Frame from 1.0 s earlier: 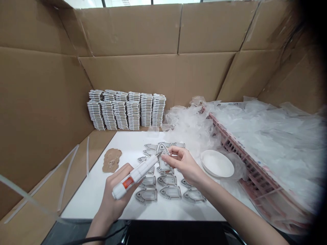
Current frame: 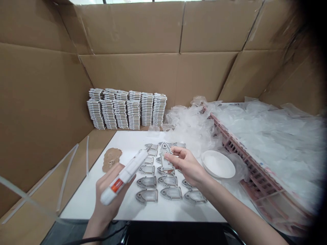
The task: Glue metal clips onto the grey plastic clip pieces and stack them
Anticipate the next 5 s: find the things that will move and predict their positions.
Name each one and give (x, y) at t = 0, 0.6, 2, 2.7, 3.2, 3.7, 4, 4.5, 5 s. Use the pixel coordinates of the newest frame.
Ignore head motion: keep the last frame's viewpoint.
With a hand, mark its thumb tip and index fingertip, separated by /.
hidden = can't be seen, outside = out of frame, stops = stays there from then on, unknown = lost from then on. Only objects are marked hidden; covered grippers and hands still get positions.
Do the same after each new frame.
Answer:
white hot glue gun: (125, 177) (131, 188) (133, 182) (133, 181) (140, 210) (113, 216) (106, 213) (96, 214) hidden
grey fish-shaped plastic clip piece: (167, 157) (170, 152) (169, 154) (171, 152) (171, 144) (165, 149) (164, 151) hidden hidden
left hand: (131, 175)/(124, 185) (138, 189)/(129, 196) (141, 185)/(133, 193) (143, 188)/(141, 190) (141, 223)/(127, 218) (112, 232)/(106, 226) (109, 227)/(103, 222) (97, 231)/(96, 225) unknown
right hand: (165, 154)/(173, 159) (169, 153)/(170, 153) (167, 155)/(168, 155) (170, 154)/(170, 153) (169, 143)/(169, 139) (165, 151)/(163, 147) (163, 151)/(161, 148) (150, 157)/(150, 150) (151, 150)/(155, 150)

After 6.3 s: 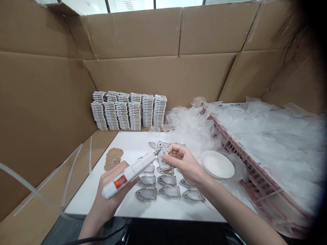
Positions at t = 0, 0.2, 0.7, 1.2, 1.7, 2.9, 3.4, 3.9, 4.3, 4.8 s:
white hot glue gun: (129, 175) (129, 175) (130, 175) (123, 174) (122, 190) (129, 182) (130, 181) (128, 180) (118, 194) (103, 215)
grey fish-shaped plastic clip piece: (163, 156) (163, 156) (162, 155) (163, 155) (164, 150) (165, 152) (165, 151) (165, 150) (161, 146) (147, 152)
left hand: (135, 175)/(125, 185) (136, 174)/(124, 185) (136, 174)/(124, 186) (132, 174)/(125, 182) (132, 195)/(119, 200) (137, 183)/(127, 191) (137, 182)/(128, 191) (137, 183)/(133, 186) unknown
right hand: (162, 156)/(170, 159) (162, 156)/(170, 159) (162, 155)/(169, 158) (162, 155)/(168, 158) (164, 151)/(168, 153) (164, 154)/(169, 156) (165, 154)/(169, 155) (165, 151)/(169, 153) (160, 147)/(163, 148) (149, 152)/(148, 149)

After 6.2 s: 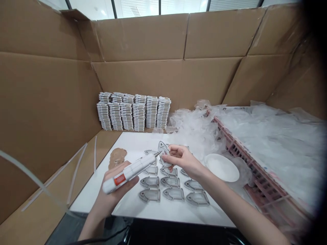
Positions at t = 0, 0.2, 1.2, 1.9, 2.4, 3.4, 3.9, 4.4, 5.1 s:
white hot glue gun: (130, 173) (131, 172) (131, 171) (135, 174) (134, 174) (127, 174) (130, 185) (133, 182) (134, 181)
grey fish-shaped plastic clip piece: (165, 154) (166, 154) (165, 156) (165, 155) (165, 155) (167, 155) (171, 151) (171, 153) (171, 154)
left hand: (137, 175)/(134, 180) (138, 176)/(135, 178) (138, 175)/(136, 177) (140, 174)/(131, 183) (140, 174)/(131, 183) (136, 174)/(132, 179) (137, 190)/(129, 196) (141, 184)/(133, 192) (142, 185)/(137, 189)
right hand: (163, 157)/(164, 157) (165, 157)/(164, 157) (163, 159)/(165, 160) (163, 159)/(167, 162) (163, 160)/(168, 162) (165, 159)/(169, 161) (168, 156)/(169, 155) (169, 159)/(170, 159) (169, 159)/(171, 159)

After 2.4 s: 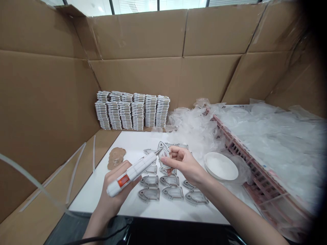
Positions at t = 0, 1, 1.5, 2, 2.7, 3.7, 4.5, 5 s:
white hot glue gun: (132, 174) (125, 174) (128, 185) (131, 182) (132, 181) (132, 181) (129, 181) (124, 198)
grey fish-shaped plastic clip piece: (163, 154) (165, 154) (169, 150) (169, 153) (169, 153) (169, 153) (169, 151) (163, 146)
left hand: (138, 174)/(129, 183) (134, 174)/(130, 179) (135, 190)/(127, 196) (139, 184)/(131, 191) (140, 185)/(135, 189) (139, 185)/(133, 190) (138, 186)/(135, 185) (131, 205)/(119, 209)
right hand: (161, 159)/(167, 161) (163, 158)/(167, 160) (166, 155)/(168, 155) (167, 158)/(168, 158) (167, 159)/(170, 158) (167, 158)/(169, 158) (166, 156)/(168, 155) (161, 151)/(164, 152)

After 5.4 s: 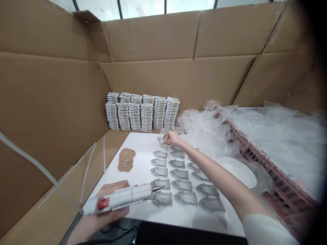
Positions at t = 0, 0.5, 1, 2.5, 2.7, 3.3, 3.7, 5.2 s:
white hot glue gun: (136, 192) (126, 182) (134, 182) (154, 172) (155, 173) (155, 174) (152, 175) (152, 182)
grey fish-shaped plastic clip piece: (175, 148) (175, 148) (177, 148) (192, 158) (191, 158) (191, 158) (190, 158) (194, 155)
right hand: (164, 144)/(164, 140) (172, 144)/(171, 141) (177, 150)/(178, 147) (184, 159)/(187, 157) (184, 159)/(186, 157) (185, 160)/(188, 158) (185, 160)/(188, 158) (191, 158)/(193, 155)

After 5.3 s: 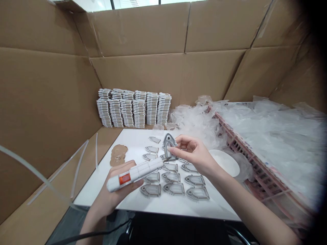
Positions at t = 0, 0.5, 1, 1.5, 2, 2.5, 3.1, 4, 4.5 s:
white hot glue gun: (136, 174) (136, 174) (136, 175) (132, 174) (130, 203) (133, 199) (137, 186) (136, 166) (137, 167)
grey fish-shaped plastic clip piece: (170, 147) (170, 147) (170, 147) (170, 144) (164, 138) (166, 141) (166, 141) hidden hidden
grey fish-shaped plastic clip piece: hidden hidden hidden hidden (181, 144) (181, 144) (181, 145) (172, 148) (172, 150)
left hand: (142, 177)/(135, 182) (143, 176)/(133, 182) (143, 177)/(135, 181) (140, 178)/(136, 180) (132, 218)/(123, 211) (136, 209)/(127, 206) (142, 196)/(132, 198) (143, 170)/(137, 176) (143, 170)/(135, 178)
right hand: (169, 151)/(174, 149) (169, 151)/(174, 148) (169, 151)/(174, 148) (170, 148)/(171, 146) (166, 138)/(164, 135) (178, 143)/(176, 140) (185, 148)/(184, 144) (171, 149)/(171, 141) (169, 152)/(172, 145)

